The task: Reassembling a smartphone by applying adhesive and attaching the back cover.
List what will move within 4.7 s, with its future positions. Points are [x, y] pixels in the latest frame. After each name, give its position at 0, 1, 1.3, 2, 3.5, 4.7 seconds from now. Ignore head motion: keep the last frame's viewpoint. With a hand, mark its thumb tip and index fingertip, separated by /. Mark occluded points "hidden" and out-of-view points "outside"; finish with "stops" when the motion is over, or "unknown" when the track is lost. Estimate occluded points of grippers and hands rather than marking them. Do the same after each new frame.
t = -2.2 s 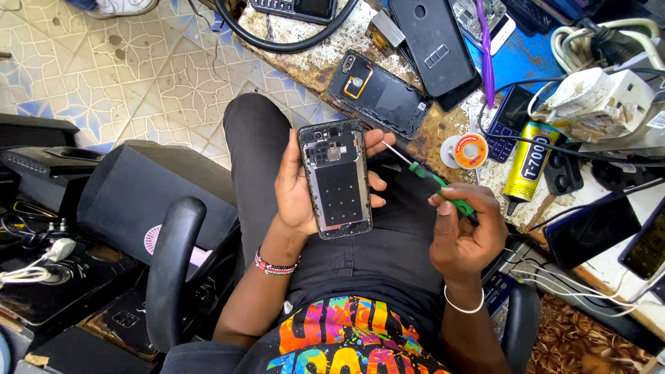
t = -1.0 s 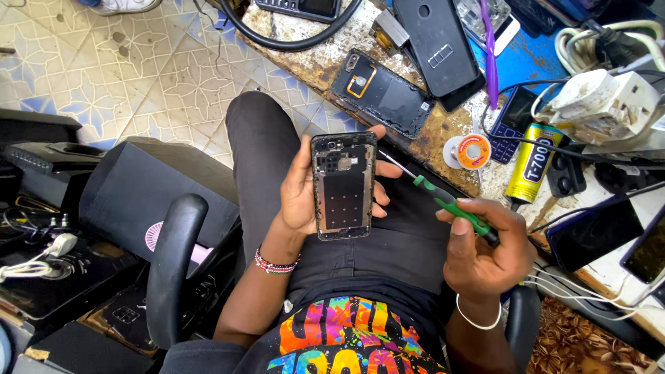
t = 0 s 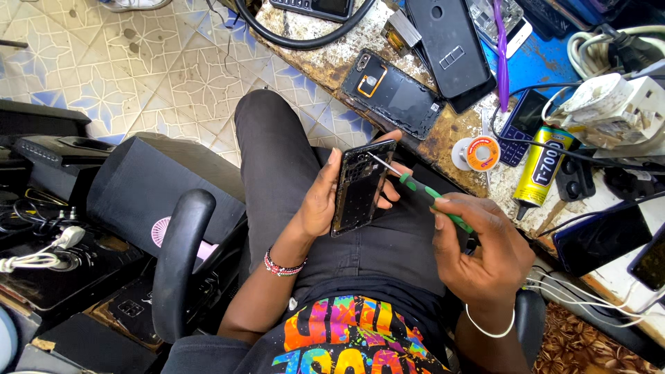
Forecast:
open smartphone body: [361, 188] [355, 207] [354, 210] [302, 191] [328, 185] [329, 191]
green screwdriver: [426, 193] [430, 217] [428, 220] [368, 42] [359, 35] [359, 35]
black phone back cover: [393, 93] [393, 93] [393, 93] [393, 93] [357, 187] [380, 186]
small oval camera lens frame: [363, 61] [363, 61] [363, 61] hidden hidden [351, 170]
left hand: [337, 150]/[395, 135] [340, 182]/[385, 156] [340, 184]/[384, 156] [261, 152]/[317, 131] [316, 172]/[345, 162] [329, 168]/[355, 140]
right hand: [443, 210]/[443, 206] [448, 221]/[452, 211] [443, 226]/[446, 215] [343, 82]/[361, 46] [383, 188]/[372, 169] [402, 193]/[409, 167]

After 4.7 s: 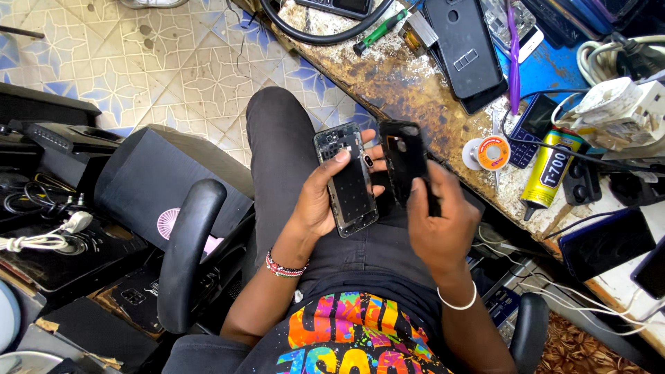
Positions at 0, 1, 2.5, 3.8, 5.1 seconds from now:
open smartphone body: [346, 180] [351, 183] [357, 188] [369, 213] [349, 190]
black phone back cover: [405, 166] [408, 157] [400, 139] [435, 161] [423, 167]
small oval camera lens frame: [368, 161] [376, 167] [366, 160] [364, 176] [332, 147]
left hand: [349, 156]/[373, 132] [347, 175]/[385, 150] [345, 180]/[344, 151] [355, 165]/[402, 174] [309, 144]/[386, 149]
right hand: [418, 183]/[427, 158] [429, 177]/[434, 163] [379, 162]/[374, 158] [369, 172]/[373, 164] [433, 200]/[428, 178]

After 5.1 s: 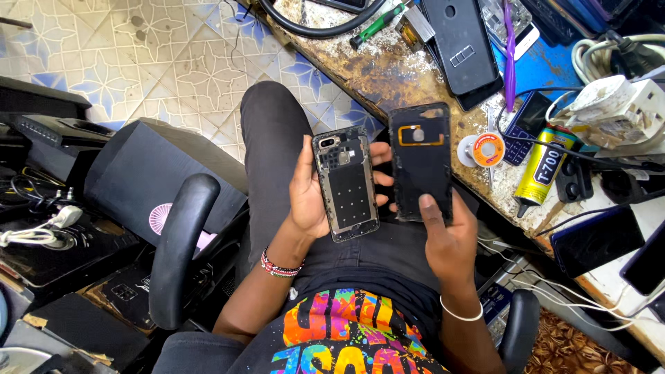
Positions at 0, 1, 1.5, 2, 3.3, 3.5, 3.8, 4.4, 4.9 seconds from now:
open smartphone body: [346, 185] [364, 191] [366, 192] [368, 192] [364, 190] stops
black phone back cover: [421, 162] [398, 180] [396, 178] [395, 175] [387, 171] [385, 170] [384, 169] [381, 170] [381, 175]
small oval camera lens frame: [328, 141] [351, 150] [351, 150] [358, 154] stops
left hand: [305, 138]/[383, 144] [334, 148]/[384, 158] [336, 151]/[381, 147] [339, 149]/[382, 145] [345, 147]/[386, 148] [345, 148]/[388, 152] [343, 146]/[387, 152] [341, 145]/[386, 152] [354, 168]/[394, 156]
right hand: [430, 195]/[425, 173] [402, 192]/[395, 170] [395, 193]/[397, 174] [379, 185]/[379, 166] [370, 184]/[366, 177] [367, 180]/[365, 175] [370, 177]/[366, 170] [365, 183]/[360, 174] [365, 190]/[358, 180]

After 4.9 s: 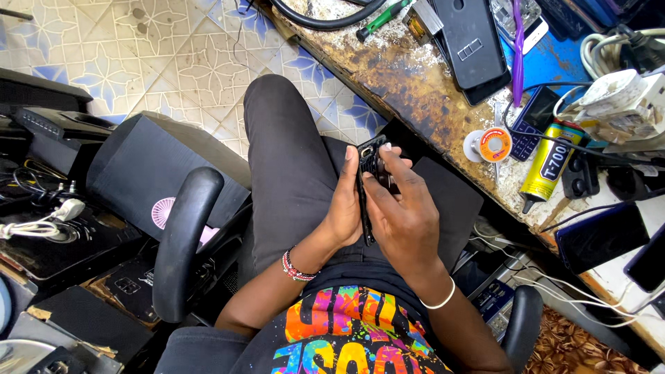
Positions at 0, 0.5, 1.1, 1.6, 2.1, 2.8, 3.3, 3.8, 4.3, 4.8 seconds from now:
left hand: [361, 162]/[401, 151] [371, 180]/[397, 148] [358, 150]/[395, 141] [355, 148]/[391, 144] [371, 152]/[394, 137] [365, 155]/[401, 147] [364, 157]/[404, 148] [357, 148]/[402, 149] [361, 151]/[410, 160] [357, 151]/[402, 146]
right hand: [372, 185]/[365, 174] [374, 187]/[369, 174] [383, 181]/[377, 169] [382, 180]/[379, 171] [383, 176]/[379, 170] [383, 177]/[377, 170] [379, 181]/[374, 172] [379, 181]/[374, 173] [381, 185]/[372, 176] [379, 185]/[369, 169]

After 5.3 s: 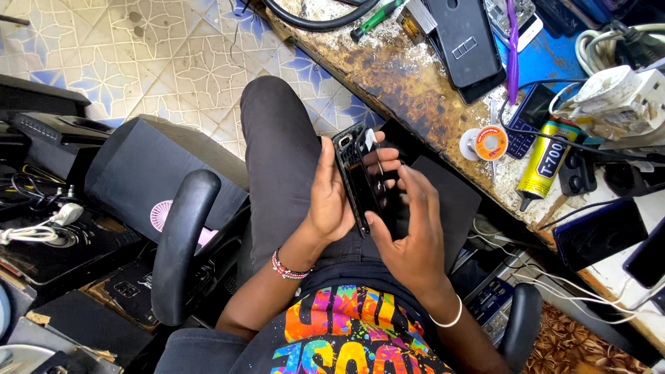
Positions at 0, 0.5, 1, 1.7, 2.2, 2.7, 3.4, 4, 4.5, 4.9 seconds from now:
yellow T-7000 glue tube: [548, 158] [548, 158] [548, 158] [548, 158] [548, 158] [548, 158] [552, 160] [556, 347] [527, 339] [510, 334]
small oval camera lens frame: [344, 140] [343, 144] [338, 147] [330, 136] [329, 135] [333, 138] [334, 144] [333, 143] [336, 148] [336, 150]
left hand: [325, 141]/[381, 133] [320, 143]/[384, 134] [318, 145]/[385, 130] [303, 135]/[375, 132] [306, 133]/[374, 138] [316, 138]/[372, 141] [365, 166]/[374, 148] [362, 165]/[377, 146] [361, 172]/[391, 150] [360, 175]/[389, 152]
right hand: [369, 211]/[403, 166] [369, 219]/[405, 176] [351, 215]/[394, 175] [370, 201]/[378, 178] [382, 197]/[384, 182] [363, 209]/[373, 178] [517, 182]/[552, 184] [578, 373]/[485, 329] outside outside/[484, 365]

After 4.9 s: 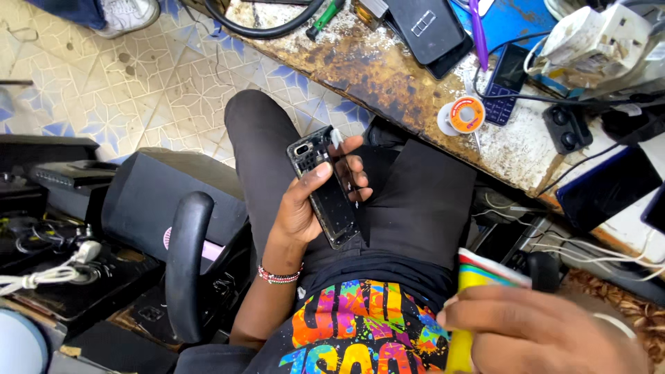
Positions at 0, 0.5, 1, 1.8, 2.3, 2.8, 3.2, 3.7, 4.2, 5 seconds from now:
open smartphone body: [324, 189] [323, 190] [321, 188] [330, 186] [329, 185] [331, 183] [331, 185] [332, 185] [339, 189] [339, 193]
black phone back cover: [347, 182] [346, 183] [345, 181] [352, 179] [350, 178] [352, 182] [359, 194] [360, 194] [369, 207] [373, 196]
yellow T-7000 glue tube: [480, 306] [462, 314] [486, 317] [526, 179] [534, 151] [453, 201] [407, 200] [431, 205] [390, 180] [386, 181]
left hand: [327, 170]/[357, 141] [325, 168]/[357, 142] [322, 166]/[355, 140] [336, 166]/[363, 144] [333, 163]/[362, 141] [343, 172]/[354, 139] [349, 180]/[346, 134] [355, 182]/[355, 164] [366, 190]/[364, 162] [305, 149]/[353, 142]
right hand: [494, 369]/[470, 341] [417, 343]/[469, 316] [453, 297]/[502, 305] outside [508, 152]/[526, 176] [444, 234]/[463, 187] [430, 232]/[440, 195] [477, 220]/[456, 188] [413, 194]/[429, 173] [411, 192]/[426, 170]

